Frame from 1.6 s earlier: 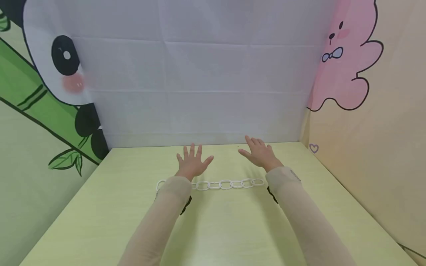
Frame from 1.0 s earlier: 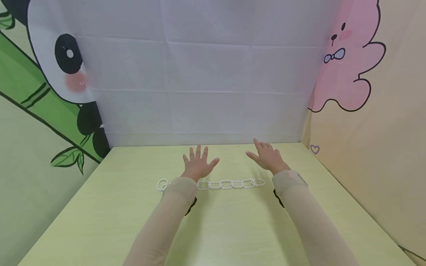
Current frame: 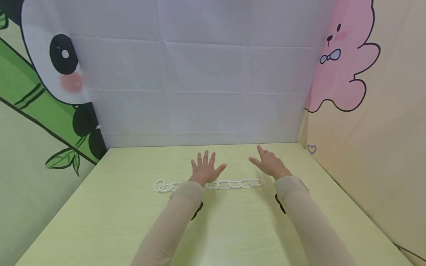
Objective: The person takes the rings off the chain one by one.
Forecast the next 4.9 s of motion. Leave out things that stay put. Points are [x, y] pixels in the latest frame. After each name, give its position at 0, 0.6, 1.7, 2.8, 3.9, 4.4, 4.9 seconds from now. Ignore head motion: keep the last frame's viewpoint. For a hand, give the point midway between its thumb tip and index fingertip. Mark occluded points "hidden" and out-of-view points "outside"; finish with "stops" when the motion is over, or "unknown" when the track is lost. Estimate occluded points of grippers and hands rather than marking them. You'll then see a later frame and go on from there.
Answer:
right hand: [248, 152] [251, 157] [250, 165] [248, 175] [249, 185] stops

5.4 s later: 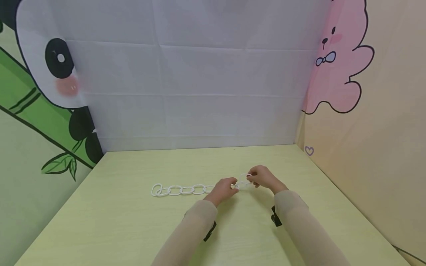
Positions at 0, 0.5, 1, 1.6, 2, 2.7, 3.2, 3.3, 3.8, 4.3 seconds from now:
white plastic chain: [202, 189] [201, 189] [200, 190] [197, 190] [197, 190] [195, 190] stops
white plastic ring: [247, 178] [242, 175] [237, 173] [235, 174] [235, 174] [232, 175] stops
left hand: [232, 185] [231, 183] [229, 181] [225, 179] [224, 178] [221, 176] [219, 174] stops
right hand: [241, 178] [237, 175] [232, 171] [231, 171] [230, 171] [229, 171] [226, 173] stops

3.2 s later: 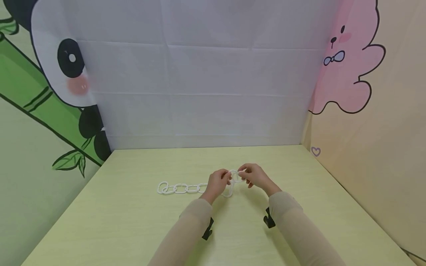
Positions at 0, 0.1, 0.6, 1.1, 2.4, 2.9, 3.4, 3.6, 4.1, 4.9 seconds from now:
white plastic ring: [236, 176] [236, 176] [236, 177] [236, 177] [238, 175] [240, 166] [246, 158] [250, 156] [261, 157] [271, 166]
right hand: [232, 173] [231, 173] [230, 174] [229, 174] [234, 170] [235, 161] [242, 154] [246, 153] [256, 153] [267, 162]

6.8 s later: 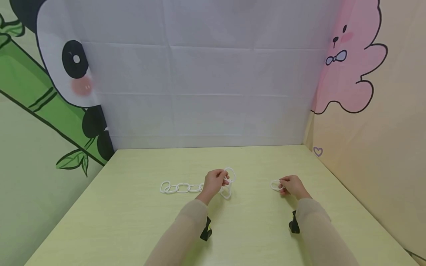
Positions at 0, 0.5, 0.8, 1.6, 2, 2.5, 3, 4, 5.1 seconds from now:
right hand: [273, 181] [273, 183] [274, 185] [274, 185] [275, 186] [276, 184] [276, 176] [264, 162] [255, 158]

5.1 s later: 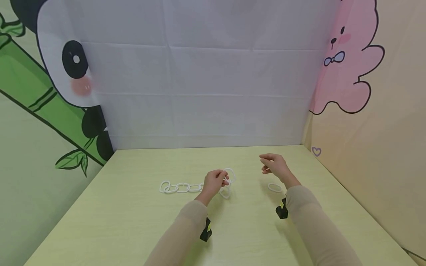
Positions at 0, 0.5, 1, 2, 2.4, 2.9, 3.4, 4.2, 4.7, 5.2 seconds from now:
right hand: [254, 158] [250, 156] [245, 155] [235, 159] [232, 162] [229, 165] [228, 168] [227, 170] [227, 168] [228, 166]

